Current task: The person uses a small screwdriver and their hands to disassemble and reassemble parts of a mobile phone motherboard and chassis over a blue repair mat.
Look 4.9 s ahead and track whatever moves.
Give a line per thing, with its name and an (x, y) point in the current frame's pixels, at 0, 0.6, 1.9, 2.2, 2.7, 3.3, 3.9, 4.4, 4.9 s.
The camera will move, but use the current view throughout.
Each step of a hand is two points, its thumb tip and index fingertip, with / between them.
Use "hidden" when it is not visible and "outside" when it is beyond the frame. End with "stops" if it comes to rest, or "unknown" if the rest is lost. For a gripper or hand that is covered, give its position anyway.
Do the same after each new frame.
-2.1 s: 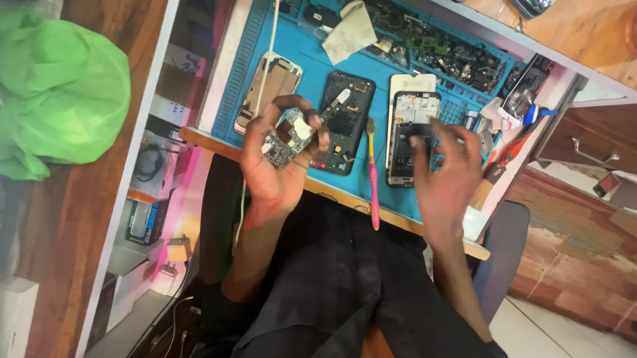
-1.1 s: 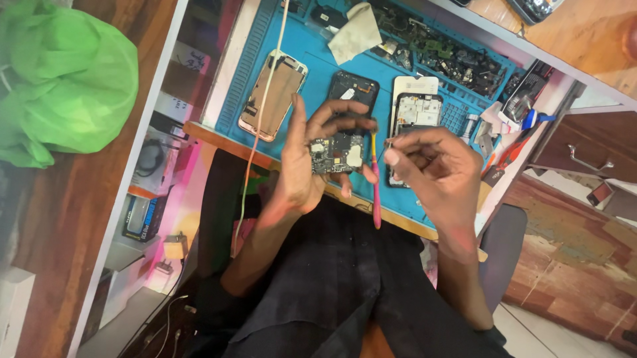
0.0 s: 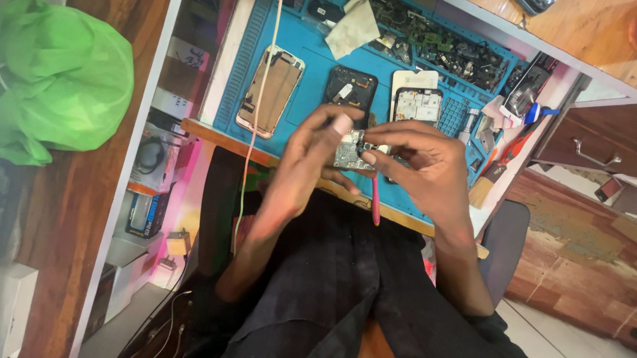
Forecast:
phone motherboard: (354, 151) (346, 153) (350, 142) (348, 147) (349, 147) (354, 145) (353, 144) (355, 146) (372, 137)
small black camera module: (363, 147) (352, 143) (358, 133) (351, 130) (355, 135) (358, 138) hidden hidden hidden
left hand: (341, 121)/(361, 112) (346, 146)/(346, 131) (349, 136)/(349, 103) (338, 144)/(336, 125) (344, 146)/(348, 127) (349, 145)/(353, 125) (349, 140)/(350, 125) (351, 143)/(351, 129) (371, 132)/(373, 114)
right hand: (367, 157)/(368, 135) (358, 145)/(354, 133) (363, 136)/(361, 123) (366, 138)/(365, 122) (363, 145)/(362, 128) (363, 146)/(364, 127) (360, 146)/(362, 126) (361, 148)/(363, 130) (395, 131)/(397, 116)

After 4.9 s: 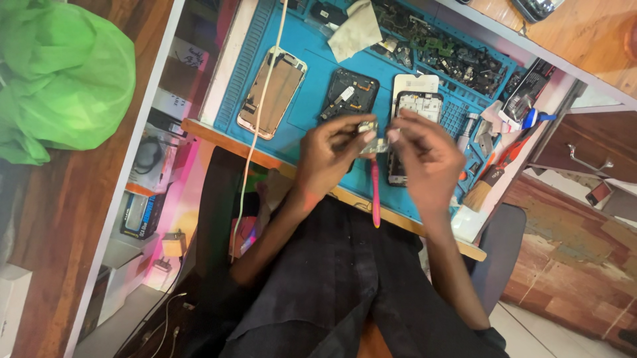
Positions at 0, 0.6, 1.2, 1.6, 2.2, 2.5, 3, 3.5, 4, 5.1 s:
phone motherboard: (372, 139) (425, 99) (419, 108) (415, 111) (419, 107) (412, 117) (408, 121) (415, 104) (426, 105) (417, 109)
left hand: (372, 134)/(374, 116) (419, 94)/(414, 81) (410, 109)/(406, 92) (403, 126)/(406, 96) (406, 112)/(405, 94) (402, 119)/(407, 101) (402, 123)/(408, 105) (407, 105)/(406, 91) (419, 101)/(416, 88) (410, 113)/(415, 92)
right hand: (395, 134)/(398, 118) (449, 94)/(455, 82) (442, 103)/(443, 92) (433, 104)/(436, 93) (441, 99)/(449, 87) (427, 114)/(437, 100) (421, 122)/(424, 106) (470, 105)/(474, 94) (456, 105)/(457, 94) (432, 110)/(432, 99)

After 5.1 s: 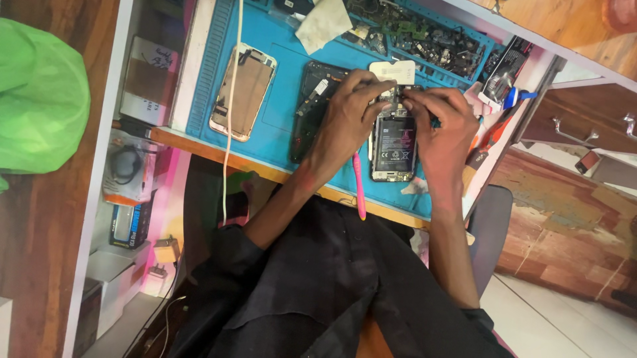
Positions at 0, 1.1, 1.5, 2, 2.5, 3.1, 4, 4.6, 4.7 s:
left hand: (389, 105)/(393, 82) (390, 99)/(389, 79) (391, 99)/(390, 85) (393, 99)/(390, 85) (397, 102)/(389, 87) (399, 99)/(391, 87) (286, 133)/(287, 123) (296, 146)/(294, 137) (296, 145)/(294, 138)
right hand: (411, 101)/(410, 90) (403, 105)/(405, 94) (403, 104)/(404, 93) (404, 105)/(404, 93) (405, 104)/(407, 93) (410, 105)/(417, 86) (415, 97)/(421, 83) (330, 160)/(330, 145) (333, 156)/(332, 144)

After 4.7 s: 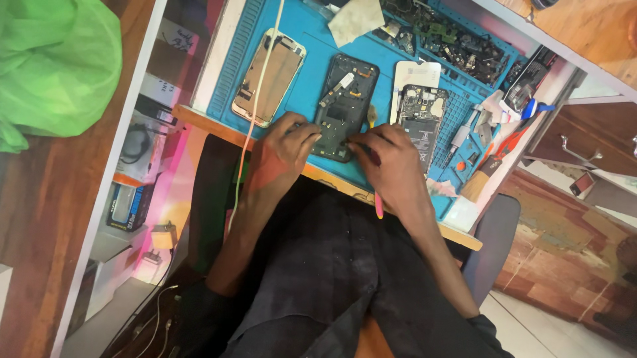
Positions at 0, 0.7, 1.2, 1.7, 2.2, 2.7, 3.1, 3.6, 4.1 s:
tiny black phone component: (346, 142) (354, 144) (391, 132) (414, 130) (427, 111) (425, 90) (426, 91) (425, 90) hidden
left hand: (318, 136)/(317, 128) (335, 142)/(336, 129) (385, 141)/(383, 120) (402, 129)/(405, 111) (417, 116)/(422, 92) (411, 98)/(415, 83) (418, 86)/(413, 77) (424, 84)/(418, 83) (422, 84)/(421, 82)
right hand: (354, 150)/(354, 138) (359, 148)/(362, 143) (405, 133)/(390, 132) (421, 130)/(420, 118) (433, 114)/(434, 107) (433, 88)/(436, 85) (436, 89)/(439, 87) (429, 93)/(436, 88) (433, 93)/(438, 82)

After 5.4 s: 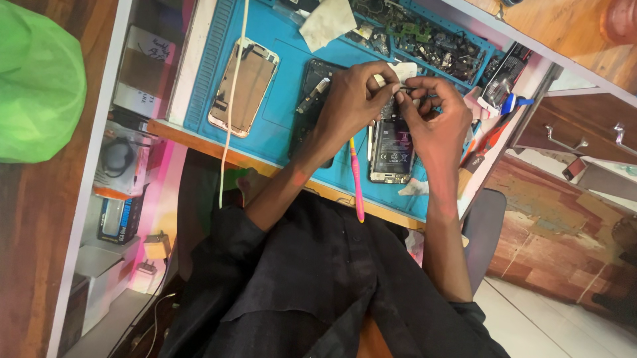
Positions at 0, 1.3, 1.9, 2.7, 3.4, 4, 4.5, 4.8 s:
left hand: (397, 87)/(396, 85) (390, 82)/(390, 81) (292, 93)/(288, 86) (294, 136)/(306, 128) (355, 132)/(360, 121) (397, 123)/(406, 107) (403, 127)/(407, 116) (399, 123)/(400, 112)
right hand: (400, 95)/(411, 84) (396, 92)/(410, 87) (397, 97)/(405, 90) (414, 89)/(414, 84) (368, 139)/(367, 128) (424, 123)/(424, 117) (417, 126)/(410, 116) (410, 128)/(409, 111)

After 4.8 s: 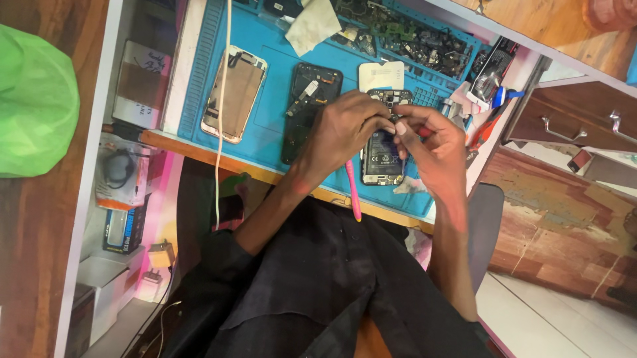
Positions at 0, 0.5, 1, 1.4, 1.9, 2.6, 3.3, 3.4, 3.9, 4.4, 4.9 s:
phone motherboard: (391, 101) (391, 101) (391, 101) (391, 101) (392, 112) (393, 115) (395, 117) (395, 118) (396, 119) (403, 173) (393, 172)
phone chassis with battery: (386, 138) (386, 138) (386, 138) (386, 138) (386, 143) (383, 149) (389, 158) (390, 158) (395, 157) stops
left hand: (387, 121)/(386, 110) (370, 116)/(386, 94) (369, 111)/(391, 91) (374, 102)/(397, 94) (380, 142)/(389, 95) (383, 143)/(391, 104) (391, 135)/(399, 97) (388, 140)/(403, 101) (386, 138)/(408, 111) (385, 192)/(395, 191) (370, 190)/(379, 173)
right hand: (399, 126)/(397, 109) (417, 109)/(418, 98) (408, 103)/(408, 92) (411, 105)/(413, 94) (410, 121)/(400, 105) (442, 88)/(443, 80) (440, 106)/(443, 98) (442, 105)/(444, 98) (439, 118)/(439, 108) (427, 174)/(445, 158) (412, 198)/(421, 186)

